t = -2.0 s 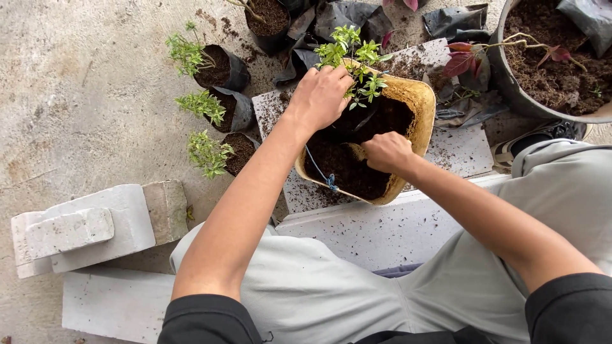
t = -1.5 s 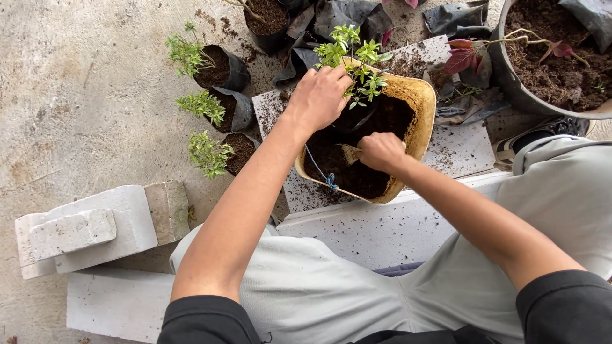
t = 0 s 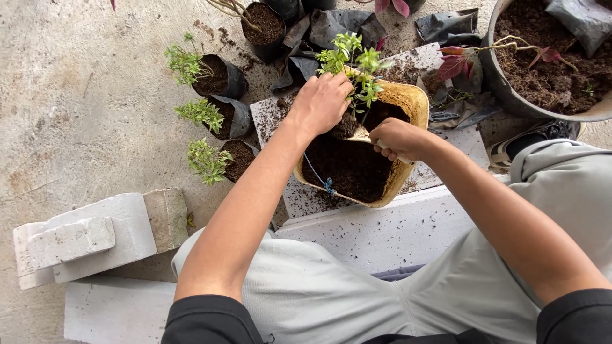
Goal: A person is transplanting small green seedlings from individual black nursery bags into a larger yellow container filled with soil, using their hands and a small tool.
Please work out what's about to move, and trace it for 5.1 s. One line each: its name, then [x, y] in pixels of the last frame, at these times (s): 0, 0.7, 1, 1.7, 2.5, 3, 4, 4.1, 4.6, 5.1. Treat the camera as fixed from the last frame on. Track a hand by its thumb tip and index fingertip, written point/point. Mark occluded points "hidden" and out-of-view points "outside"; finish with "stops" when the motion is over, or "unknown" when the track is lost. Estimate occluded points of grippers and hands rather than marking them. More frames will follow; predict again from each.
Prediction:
small cream plastic scoop: [360, 134] [377, 121] [357, 130] [354, 125] [363, 171] [354, 163] [336, 162] [340, 167] [356, 147] [362, 126]
right hand: [372, 137]/[372, 147] [394, 126]/[395, 137] [375, 138]/[377, 142] [367, 129]/[371, 129] [377, 162]/[386, 170] [361, 160]/[381, 163] [337, 167]/[351, 164] [339, 169]/[355, 166] [367, 146]/[388, 151] [370, 134]/[386, 145]

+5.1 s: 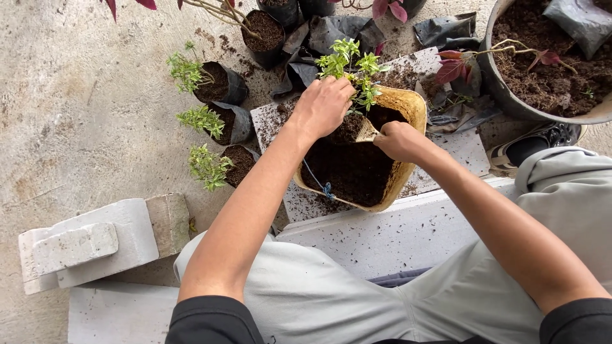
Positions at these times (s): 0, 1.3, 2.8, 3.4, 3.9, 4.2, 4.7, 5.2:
small cream plastic scoop: [363, 131] [358, 129] [356, 133] [362, 131] [348, 139] [351, 140] [358, 140] [346, 135]
right hand: [371, 139]/[387, 149] [373, 139]/[378, 143] [376, 132]/[381, 145] [382, 131]/[385, 141] [358, 139]/[365, 150] [354, 148]/[365, 158] [372, 139]/[381, 150] [344, 144]/[358, 157]

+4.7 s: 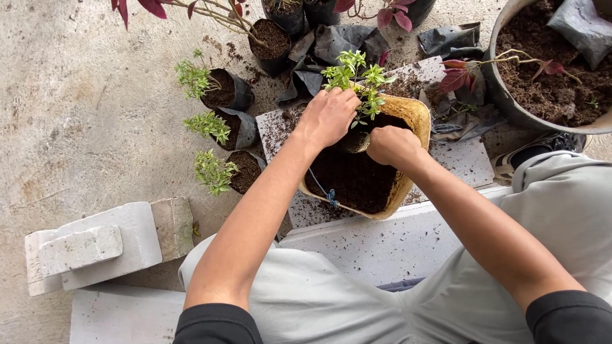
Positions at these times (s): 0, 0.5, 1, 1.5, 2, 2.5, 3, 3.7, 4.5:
small cream plastic scoop: [361, 142] [350, 138] [349, 142] [364, 142] [357, 137] [350, 142] [366, 131] [368, 129] [360, 178]
left hand: [352, 112]/[350, 106] [351, 110]/[350, 105] [353, 107]/[352, 102] [352, 110]/[350, 104] [353, 110]/[352, 105] [351, 112]/[350, 105] [349, 107]/[347, 102] [340, 108]/[337, 101] [356, 113]/[354, 108]
right hand: [376, 142]/[384, 153] [347, 146]/[362, 159] [355, 153]/[365, 157] [381, 143]/[387, 151] [370, 136]/[374, 148] [366, 153]/[369, 158] [381, 129]/[388, 143] [381, 135]/[388, 141] [373, 180]/[381, 184]

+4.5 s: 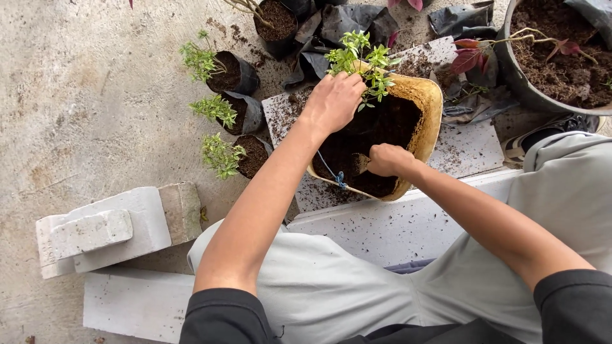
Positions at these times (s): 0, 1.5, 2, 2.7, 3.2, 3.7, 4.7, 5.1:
small cream plastic scoop: [361, 163] [348, 160] [361, 151] [392, 128] [392, 118] [399, 92] [405, 105] [382, 111]
green seedling in black nursery bag: [363, 82] [365, 81] [363, 79] [351, 79] [336, 91] [335, 104] [327, 85] [319, 93]
left hand: [358, 96]/[356, 91] [362, 97]/[360, 92] [360, 92]/[358, 87] [342, 86]/[340, 81] [319, 113]/[313, 111] [320, 142]/[316, 138] [343, 112]/[347, 102] [333, 111]/[330, 113]
right hand: [374, 166]/[382, 170] [356, 161]/[357, 168] [373, 154]/[376, 151] [411, 132]/[411, 126] [410, 120]/[409, 115] [421, 100]/[420, 93] [425, 111]/[426, 104] [396, 119]/[399, 122]

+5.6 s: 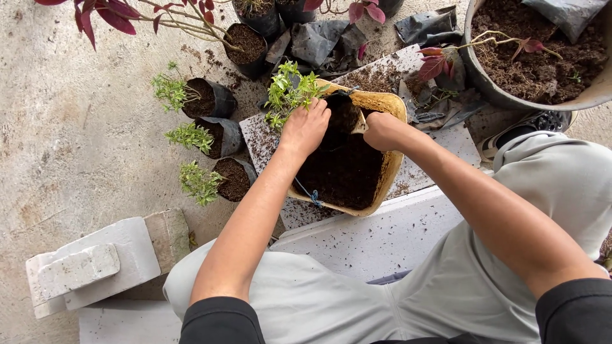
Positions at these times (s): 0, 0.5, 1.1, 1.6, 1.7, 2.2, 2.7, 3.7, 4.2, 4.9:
small cream plastic scoop: [358, 122] [358, 113] [351, 126] [346, 117] [350, 121] [340, 139] [337, 138] [348, 139] [352, 127] [369, 109]
green seedling in black nursery bag: [304, 101] [307, 96] [312, 97] [312, 96] [310, 95] [306, 97] [316, 108] [322, 110] [323, 107] [326, 101]
left hand: [318, 117]/[318, 116] [325, 110]/[325, 111] [322, 104]/[327, 105] [323, 107]/[329, 108] [323, 108]/[330, 107] [328, 90]/[344, 92] [284, 101]/[298, 80] [317, 119]/[321, 102] [312, 111]/[323, 96] [315, 111]/[321, 80]
right hand: [366, 136]/[377, 143] [372, 129]/[367, 124] [367, 139]/[371, 144] [360, 129]/[365, 129] [365, 130]/[371, 131] [357, 137]/[367, 148] [355, 140]/[363, 151] [364, 137]/[376, 146] [365, 126]/[377, 136] [380, 112]/[400, 114]

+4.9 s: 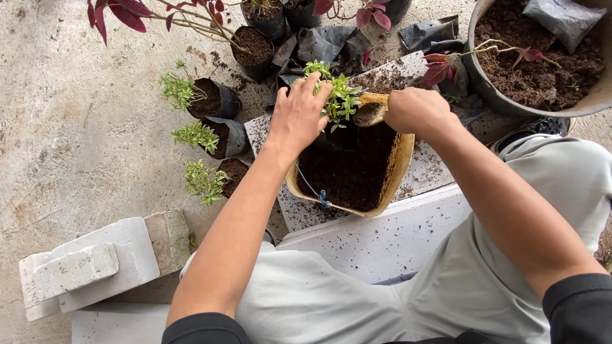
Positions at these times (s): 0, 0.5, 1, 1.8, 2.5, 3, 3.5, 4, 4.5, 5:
small cream plastic scoop: [374, 114] [360, 122] [359, 131] [377, 118] [377, 119] [388, 119] [379, 123] [388, 134] [363, 163] [351, 177]
green seedling in black nursery bag: [334, 104] [334, 101] [339, 102] [326, 95] [326, 114] [321, 114] [328, 113] stops
left hand: [321, 114]/[328, 85] [320, 113]/[322, 92] [329, 115]/[332, 93] [355, 127]/[347, 131] [349, 173]/[348, 163] [337, 164]/[338, 154] [353, 175]/[349, 158] [313, 171]/[309, 178] [292, 159]/[292, 168] [297, 164]/[289, 157]
right hand: [385, 117]/[404, 119] [374, 130]/[379, 135] [374, 129]/[382, 138] [394, 117]/[408, 125] [383, 125]/[405, 122] [411, 119]/[420, 123] [399, 118]/[409, 126] [392, 129]/[395, 136] [374, 156]/[380, 164] [356, 182]/[369, 178]

